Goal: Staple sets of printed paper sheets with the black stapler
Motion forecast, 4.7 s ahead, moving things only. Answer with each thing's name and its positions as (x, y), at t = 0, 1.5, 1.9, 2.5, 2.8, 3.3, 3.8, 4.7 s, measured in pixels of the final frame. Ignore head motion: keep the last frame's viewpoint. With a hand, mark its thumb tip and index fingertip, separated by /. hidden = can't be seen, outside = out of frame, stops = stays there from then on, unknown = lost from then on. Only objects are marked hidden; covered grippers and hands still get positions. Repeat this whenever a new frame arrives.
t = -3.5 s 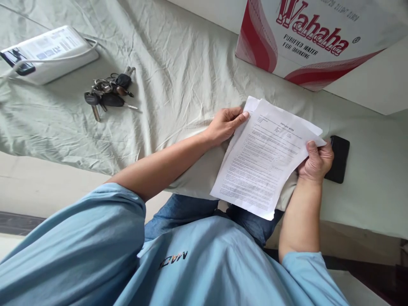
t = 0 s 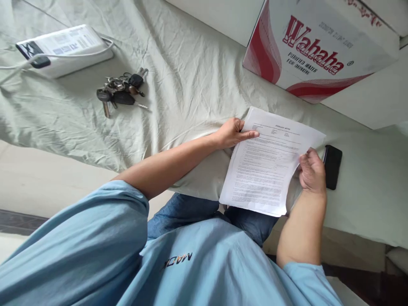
stack of printed white paper sheets: (266, 161) (297, 186) (300, 171) (304, 174) (292, 158) (274, 182) (266, 190) (266, 187)

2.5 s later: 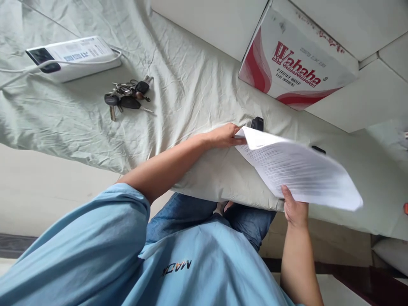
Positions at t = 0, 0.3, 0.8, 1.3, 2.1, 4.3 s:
stack of printed white paper sheets: (297, 171) (286, 157) (272, 178) (264, 187) (264, 186) (256, 178)
left hand: (248, 146)/(240, 143) (255, 139)/(234, 140) (254, 154)/(235, 150) (248, 155)/(244, 152) (245, 137)/(256, 132) (260, 145)/(240, 151)
right hand: (282, 186)/(288, 176) (274, 192)/(279, 180) (311, 189)/(313, 180) (285, 160)/(283, 163) (283, 162)/(283, 164) (291, 167)/(292, 166)

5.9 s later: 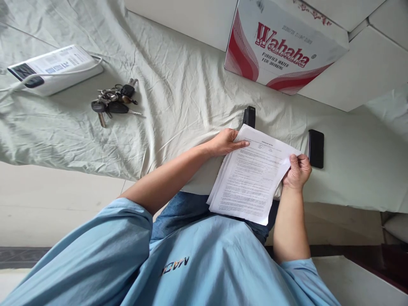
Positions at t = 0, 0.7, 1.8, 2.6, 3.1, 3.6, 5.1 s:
stack of printed white paper sheets: (251, 175) (267, 154) (278, 162) (268, 155) (254, 180) (258, 176) (250, 176)
right hand: (291, 154)/(294, 158) (281, 204)/(276, 185) (283, 185)/(291, 173) (281, 187)/(281, 181) (276, 165)/(282, 155) (286, 166)/(285, 163) (288, 159)/(281, 161)

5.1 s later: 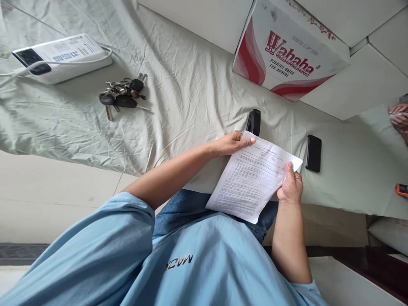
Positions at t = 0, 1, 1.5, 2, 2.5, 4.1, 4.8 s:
stack of printed white paper sheets: (252, 177) (255, 181) (255, 181) (253, 184) (259, 166) (251, 168) (249, 171)
left hand: (262, 140)/(236, 149) (238, 137)/(241, 135) (243, 138)/(253, 132) (243, 137)/(253, 128) (257, 131)/(241, 142) (255, 136)/(243, 141) unknown
right hand: (289, 161)/(281, 164) (278, 153)/(279, 159) (281, 151)/(280, 157) (278, 164)/(280, 162) (287, 151)/(290, 149) (289, 154)/(290, 154) (288, 153)/(286, 154)

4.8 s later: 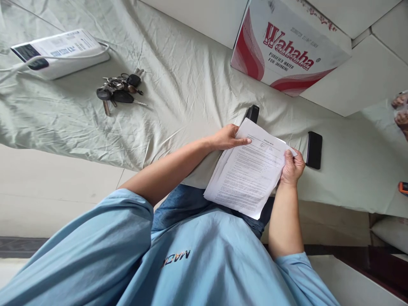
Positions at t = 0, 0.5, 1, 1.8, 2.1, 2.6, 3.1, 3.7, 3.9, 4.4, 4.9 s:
stack of printed white paper sheets: (248, 168) (249, 168) (250, 168) (251, 168) (249, 168) (251, 169) (257, 157) (280, 145) (293, 148) (287, 157) (286, 140)
right hand: (287, 150)/(286, 150) (289, 149)/(287, 150) (289, 149)/(287, 150) (293, 150)/(290, 153) (295, 150)/(290, 153) (294, 150)/(290, 153) (290, 156)/(288, 150) (278, 181)/(294, 171) (294, 185)/(310, 173) (282, 183)/(293, 172) (275, 180)/(281, 172)

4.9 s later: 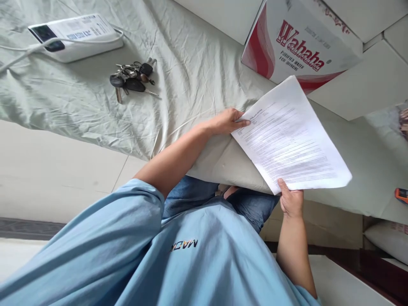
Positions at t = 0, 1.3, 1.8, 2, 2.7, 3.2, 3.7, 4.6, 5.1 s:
stack of printed white paper sheets: (291, 139) (267, 166) (264, 175) (262, 177) (256, 174) (256, 172) (256, 173) (268, 164) (254, 162)
left hand: (252, 126)/(236, 127) (263, 139)/(249, 143) (255, 135)/(250, 140) (253, 134)/(250, 139) (241, 128)/(246, 120) (242, 127)/(254, 120) (246, 127)/(256, 125) (256, 111)/(251, 130) (258, 125)/(246, 129)
right hand: (276, 178)/(282, 170) (288, 167)/(285, 164) (292, 163)/(287, 164) (289, 160)/(286, 165) (279, 153)/(282, 161) (280, 152)/(281, 159) (281, 152)/(283, 161) (294, 158)/(293, 155) (285, 153)/(291, 152)

